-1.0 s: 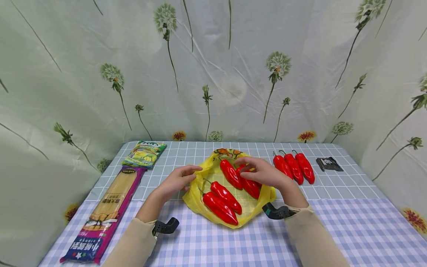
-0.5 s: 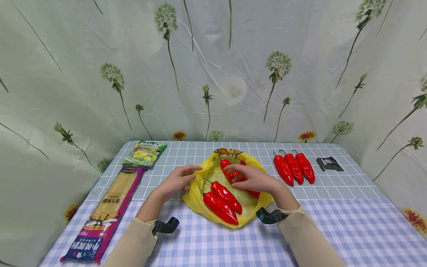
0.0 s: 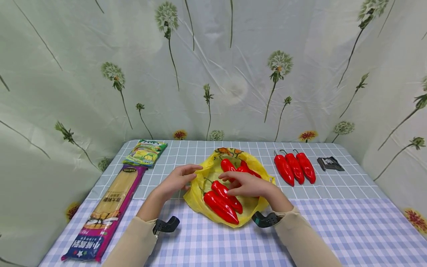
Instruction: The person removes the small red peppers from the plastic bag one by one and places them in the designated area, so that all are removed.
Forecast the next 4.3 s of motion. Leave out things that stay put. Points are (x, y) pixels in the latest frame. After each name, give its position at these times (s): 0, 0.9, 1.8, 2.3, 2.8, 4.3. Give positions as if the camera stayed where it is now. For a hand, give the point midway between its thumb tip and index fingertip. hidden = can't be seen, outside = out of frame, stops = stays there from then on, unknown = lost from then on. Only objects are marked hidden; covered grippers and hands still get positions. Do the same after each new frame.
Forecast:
small red pepper: (227, 197) (227, 196) (228, 195) (230, 191) (234, 186) (267, 166)
right hand: (220, 188) (218, 192) (219, 190) (221, 186) (227, 183) (261, 158)

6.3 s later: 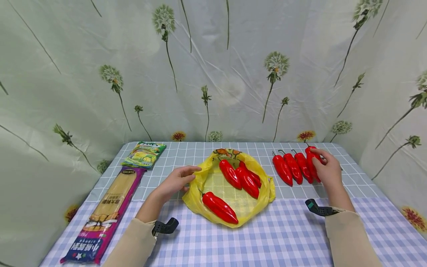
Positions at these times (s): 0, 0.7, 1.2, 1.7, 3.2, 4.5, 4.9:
right hand: (313, 153) (318, 159) (315, 161) (309, 162) (291, 142) (240, 168) (229, 179)

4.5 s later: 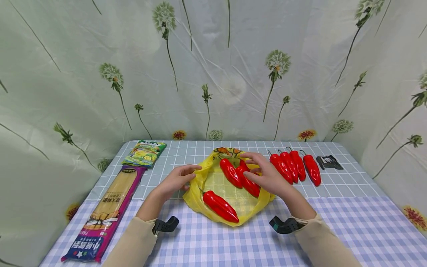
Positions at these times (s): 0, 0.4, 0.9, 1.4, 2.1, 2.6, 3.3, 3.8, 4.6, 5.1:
small red pepper: (220, 206) (220, 206) (220, 206) (220, 206) (220, 206) (223, 202) (231, 192) (237, 187) (250, 176) (266, 173)
right hand: (240, 167) (230, 177) (219, 190) (215, 198) (214, 203) (218, 200) (227, 186) (231, 179) (245, 168) (258, 164)

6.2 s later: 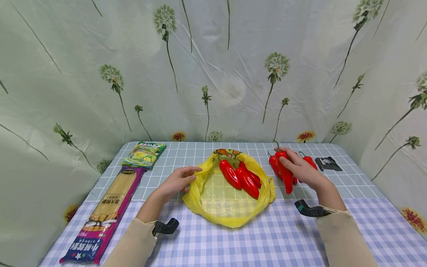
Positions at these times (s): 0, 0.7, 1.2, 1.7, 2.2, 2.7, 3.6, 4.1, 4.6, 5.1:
small red pepper: (285, 171) (287, 180) (288, 184) (288, 187) (294, 192) (292, 193) (292, 202) stops
right hand: (276, 155) (280, 165) (278, 172) (280, 175) (281, 174) (278, 177) (279, 190) (280, 190) (281, 190) (281, 184)

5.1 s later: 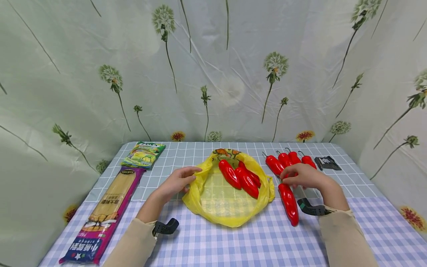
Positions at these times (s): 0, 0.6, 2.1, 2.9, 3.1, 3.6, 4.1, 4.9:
small red pepper: (230, 174) (230, 174) (230, 174) (229, 175) (227, 177) (226, 179) (227, 181) (230, 185)
right hand: (281, 184) (274, 164) (226, 160) (222, 165) (220, 170) (219, 177) (220, 181) (218, 182)

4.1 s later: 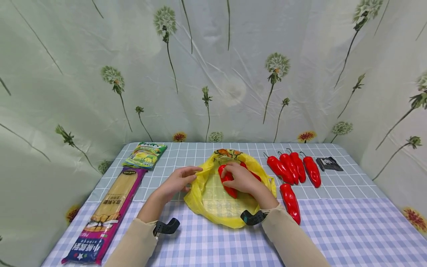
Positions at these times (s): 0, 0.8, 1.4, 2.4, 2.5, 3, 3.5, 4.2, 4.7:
small red pepper: (228, 182) (231, 186) (235, 180) (252, 173) (256, 173) (275, 171) (288, 172) (297, 178) (299, 187)
right hand: (221, 182) (219, 182) (224, 176) (243, 166) (245, 164) (263, 163) (275, 163) (287, 170) (289, 175)

